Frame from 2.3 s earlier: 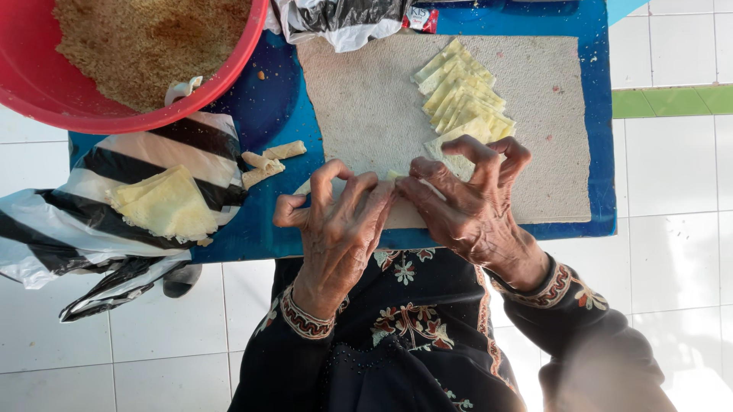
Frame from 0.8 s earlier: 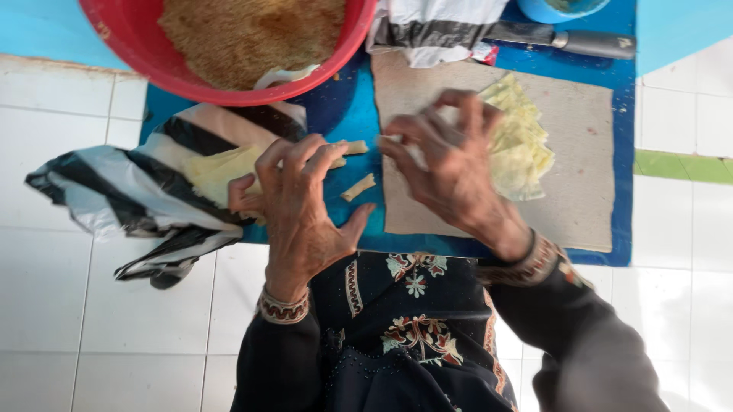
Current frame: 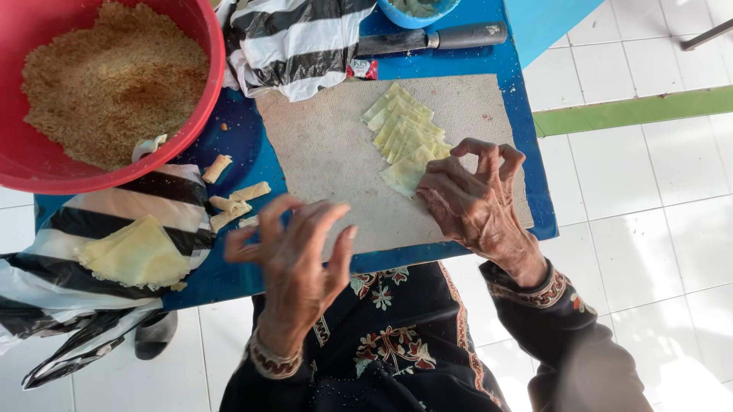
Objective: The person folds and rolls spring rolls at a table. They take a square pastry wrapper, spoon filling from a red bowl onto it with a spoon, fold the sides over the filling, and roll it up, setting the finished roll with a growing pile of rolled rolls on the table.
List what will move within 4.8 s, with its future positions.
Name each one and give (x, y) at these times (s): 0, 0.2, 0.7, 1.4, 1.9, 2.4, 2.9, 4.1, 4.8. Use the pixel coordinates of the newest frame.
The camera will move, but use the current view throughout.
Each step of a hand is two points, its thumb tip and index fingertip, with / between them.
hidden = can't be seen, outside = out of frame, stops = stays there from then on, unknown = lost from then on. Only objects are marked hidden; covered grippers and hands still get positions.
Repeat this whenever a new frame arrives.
pale yellow pastry wrapper: (407, 174) (409, 174) (448, 133) (346, 204) (339, 203) (324, 202) (328, 200) (317, 202) (341, 205)
white plastic spoon: (148, 147) (148, 147) (148, 147) (148, 147) (148, 147) (124, 135) (155, 121) (184, 64) (379, 193)
left hand: (352, 225)/(342, 206) (383, 201)/(390, 172) (395, 189)/(399, 145) (337, 237)/(328, 219) (344, 235)/(331, 215) (340, 229)/(315, 190) (345, 232)/(317, 191) (343, 232)/(312, 194) (340, 235)/(319, 205)
right hand: (417, 203)/(425, 184) (414, 205)/(420, 184) (461, 134)/(459, 125) (381, 230)/(375, 203) (386, 207)/(377, 190) (158, 139)/(125, 108) (193, 114)/(164, 100) (204, 42)/(203, 43) (406, 187)/(404, 179)

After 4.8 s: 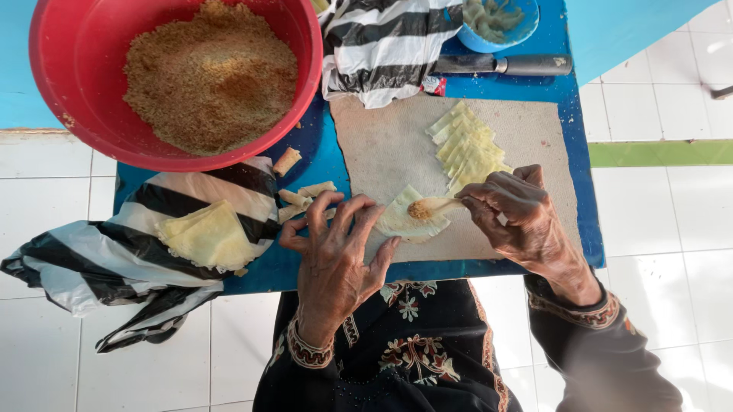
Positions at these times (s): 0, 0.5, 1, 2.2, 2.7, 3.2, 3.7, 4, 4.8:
white plastic spoon: (434, 207) (428, 214) (443, 197) (275, 116) stops
left hand: (396, 244)/(380, 212) (393, 244)/(379, 214) (394, 245)/(378, 212) (385, 230)/(382, 220) (393, 235)/(384, 211) (385, 235)/(382, 225) (397, 231)/(395, 222) (400, 234)/(399, 218) (400, 242)/(400, 231)
right hand: (465, 205)/(466, 198) (462, 218)/(455, 204) (472, 192)/(472, 192) (441, 224)/(446, 214) (434, 227)/(441, 216) (440, 226)/(447, 219) (429, 237)/(427, 220) (426, 239)/(422, 221) (416, 249)/(421, 219)

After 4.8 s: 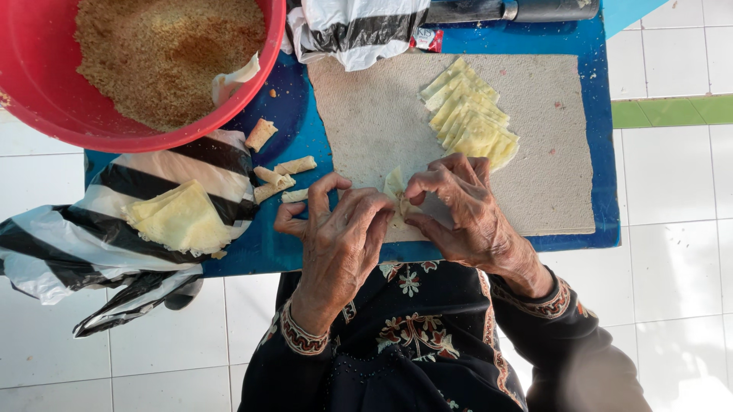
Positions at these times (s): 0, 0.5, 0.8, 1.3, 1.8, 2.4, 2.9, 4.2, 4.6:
left hand: (389, 218)/(387, 206) (381, 232)/(383, 216) (384, 219)/(387, 210) (385, 219)/(384, 209) (387, 220)/(386, 211) (384, 220)/(385, 209) (383, 222)/(385, 209) (387, 212)/(393, 198) (384, 206)/(390, 193)
right hand: (407, 225)/(409, 193) (411, 235)/(403, 210) (406, 236)/(407, 199) (406, 234)/(416, 191) (424, 202)/(428, 181) (441, 221)/(424, 200) (419, 219)/(410, 197) (406, 207)/(402, 185) (407, 210)/(407, 195)

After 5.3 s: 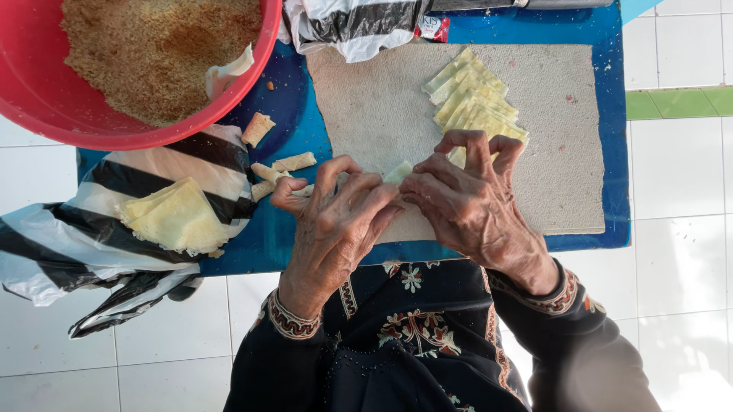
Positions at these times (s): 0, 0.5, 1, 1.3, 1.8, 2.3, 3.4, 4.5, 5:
pale yellow pastry wrapper: (399, 177) (402, 174) (403, 172) (401, 166) (398, 154) (404, 146) (284, 125) stops
pale yellow pastry wrapper: (490, 126) (490, 126) (490, 126) (490, 126) (490, 126) hidden (486, 138) (388, 159) (371, 178)
white plastic spoon: (229, 72) (229, 72) (229, 72) (229, 72) (229, 72) (229, 72) (229, 72) (229, 72) (213, 57)
left hand: (391, 207)/(393, 191) (378, 196)/(389, 181) (382, 195)/(391, 185) (392, 191)/(388, 169) (301, 186)/(271, 154) (311, 187)/(276, 155) (432, 192)/(439, 165) (379, 202)/(367, 162) (379, 209)/(370, 187)
right hand: (410, 203)/(409, 186) (412, 198)/(408, 178) (413, 197)/(408, 178) (422, 199)/(404, 171) (392, 186)/(402, 131) (408, 158)/(408, 137) (480, 170)/(489, 149) (411, 174)/(402, 157) (290, 84)/(244, 37)

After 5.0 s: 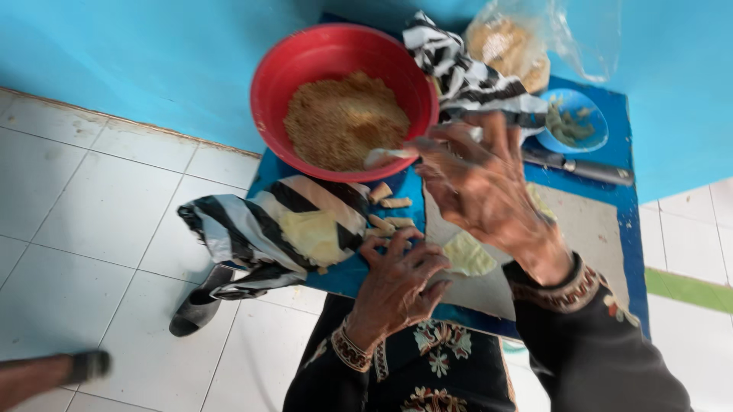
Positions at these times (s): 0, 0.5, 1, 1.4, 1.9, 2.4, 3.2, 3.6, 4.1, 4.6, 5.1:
pale yellow pastry wrapper: (467, 255) (464, 251) (460, 251) (459, 250) (455, 250) (463, 256) (470, 260) (468, 259) (468, 265) (470, 262) (479, 266)
white plastic spoon: (389, 156) (384, 160) (385, 142) (385, 130) (386, 137) (490, 226) (475, 264) (484, 209) (372, 164) stops
left hand: (447, 287)/(445, 267) (451, 293)/(446, 264) (454, 295)/(446, 263) (456, 293)/(447, 263) (455, 294)/(448, 264) (447, 285)/(437, 253) (444, 280)/(436, 256) (444, 279)/(438, 258) (441, 278)/(438, 259) (440, 276)/(437, 261) (451, 277)/(446, 267)
right hand: (430, 182)/(421, 152) (409, 150)/(401, 144) (401, 144)/(397, 118) (401, 130)/(396, 111) (404, 120)/(408, 133) (524, 222)/(521, 221) (502, 268)/(508, 264) (527, 217)/(517, 215) (418, 191)/(413, 160) (487, 277)/(495, 268) (481, 280)/(486, 263)

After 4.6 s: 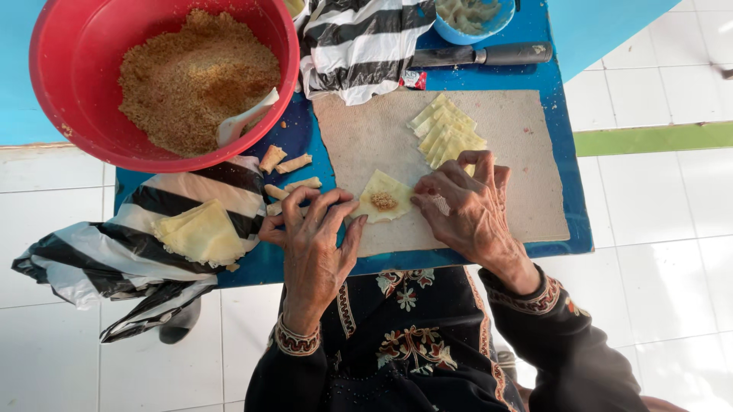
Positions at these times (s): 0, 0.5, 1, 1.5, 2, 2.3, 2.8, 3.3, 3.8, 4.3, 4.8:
left hand: (363, 221)/(355, 206) (374, 217)/(366, 209) (378, 216)/(368, 199) (378, 222)/(376, 205) (386, 230)/(377, 216) (376, 227)/(369, 222) (371, 228)/(363, 224) (371, 229)/(364, 224) (378, 228)/(373, 215) (383, 235)/(378, 216) (375, 230)/(376, 214)
right hand: (418, 203)/(422, 191) (411, 209)/(409, 191) (397, 218)/(394, 200) (398, 225)/(397, 197) (401, 215)/(400, 202) (412, 210)/(404, 195) (401, 219)/(380, 200) (402, 222)/(382, 206) (423, 213)/(420, 188) (408, 217)/(399, 202) (396, 231)/(390, 208)

